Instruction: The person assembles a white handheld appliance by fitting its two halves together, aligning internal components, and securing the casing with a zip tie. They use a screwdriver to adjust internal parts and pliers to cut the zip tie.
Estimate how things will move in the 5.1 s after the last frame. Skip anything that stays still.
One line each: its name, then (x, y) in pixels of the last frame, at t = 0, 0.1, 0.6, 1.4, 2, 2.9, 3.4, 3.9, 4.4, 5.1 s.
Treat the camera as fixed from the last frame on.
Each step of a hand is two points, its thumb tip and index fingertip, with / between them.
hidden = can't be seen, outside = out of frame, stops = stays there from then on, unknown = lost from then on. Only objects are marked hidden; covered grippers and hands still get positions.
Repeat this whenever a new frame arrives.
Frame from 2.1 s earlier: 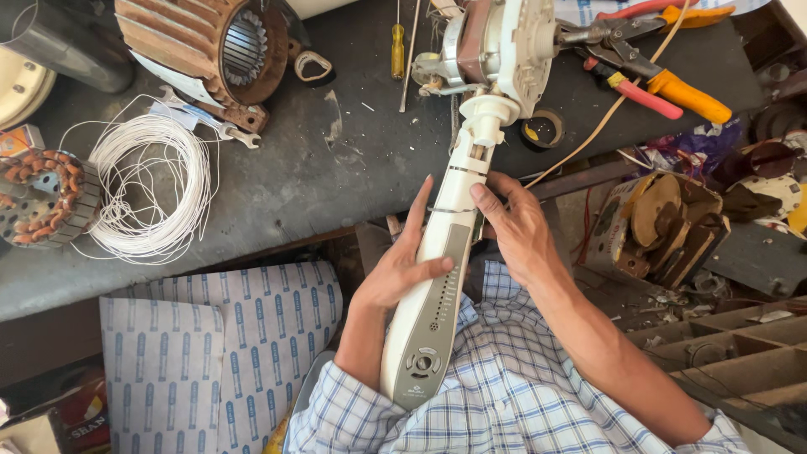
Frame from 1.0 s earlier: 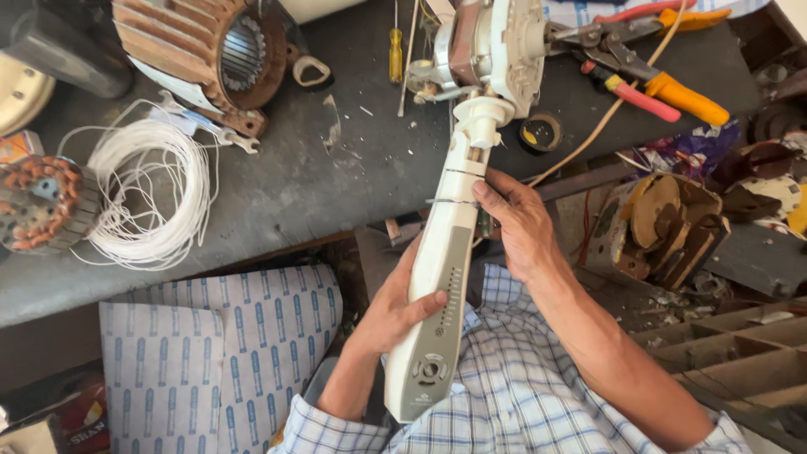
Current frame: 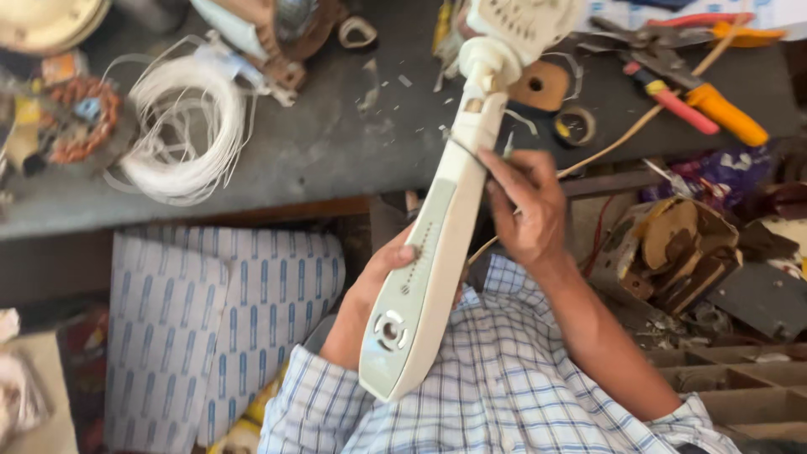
white fan body with motor: (456, 195) (449, 200) (405, 211) (399, 202) (405, 177) hidden hidden hidden (380, 141) (369, 165)
small green tester screwdriver: (508, 151) hidden hidden hidden hidden (564, 182) hidden hidden outside outside
left hand: (410, 252)/(456, 219) (404, 254)/(456, 225) (361, 239)/(436, 218) (408, 202)/(390, 174) (422, 196)/(407, 158) unknown
right hand: (492, 185)/(484, 154) (492, 177)/(474, 149) (445, 162)/(414, 152) (441, 201)/(433, 179) (676, 268)/(682, 254) (549, 194)/(554, 186) (562, 186)/(574, 173) (607, 188)/(612, 180) outside (681, 102)/(692, 62)

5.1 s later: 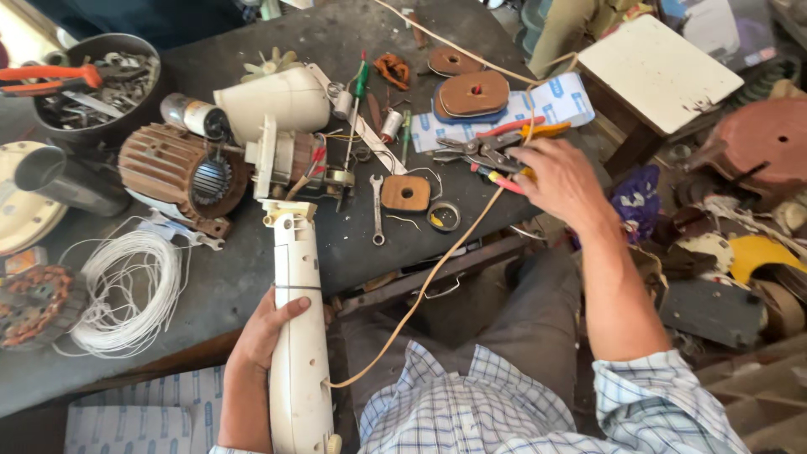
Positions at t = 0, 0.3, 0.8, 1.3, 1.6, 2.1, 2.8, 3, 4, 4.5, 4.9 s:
white fan body with motor: (298, 290) (305, 285) (306, 278) (312, 274) (311, 277) (314, 289) (316, 284) (315, 281) (322, 293) (322, 288) (326, 285)
red-handled pliers: (494, 177) (494, 177) (493, 154) (482, 122) (477, 107) (450, 90) (425, 105) (466, 108) (329, 261) (309, 266) (346, 248)
yellow-handled metal snips: (494, 155) (499, 154) (501, 141) (495, 73) (470, 78) (449, 107) (404, 148) stops
left hand: (308, 300)/(308, 280) (316, 297)/(315, 277) (318, 292)/(316, 273) (325, 289)/(324, 272) (324, 293)/(322, 275) (325, 301)/(321, 277) (323, 294)/(319, 271) (325, 292)/(322, 271) (342, 299)/(278, 261) (343, 297)/(277, 261) (346, 297)/(288, 264)
right hand: (517, 178)/(509, 152) (518, 180)/(515, 154) (526, 173)/(509, 141) (527, 106)/(518, 70) (511, 101)/(486, 80) (467, 81)/(450, 76) (454, 112)/(451, 97) (488, 159)/(471, 120) (380, 250)/(348, 245) (339, 255)/(342, 238) (388, 228)/(360, 218)

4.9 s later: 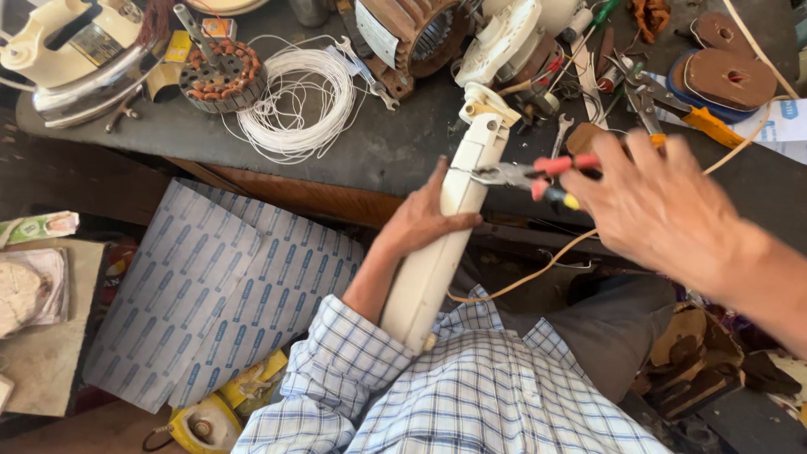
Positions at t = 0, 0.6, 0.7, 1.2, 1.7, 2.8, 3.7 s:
red-handled pliers: (530, 177) (535, 215) (535, 216) (539, 217) (571, 174) (549, 174) (560, 212)
left hand: (476, 219)/(433, 152) (476, 219)/(451, 148) stops
right hand: (594, 187)/(568, 158) (575, 256)/(548, 219) (576, 254)/(554, 225) (576, 254)/(574, 254) (626, 178)/(605, 161) (594, 163)/(571, 136) (607, 243)/(602, 251)

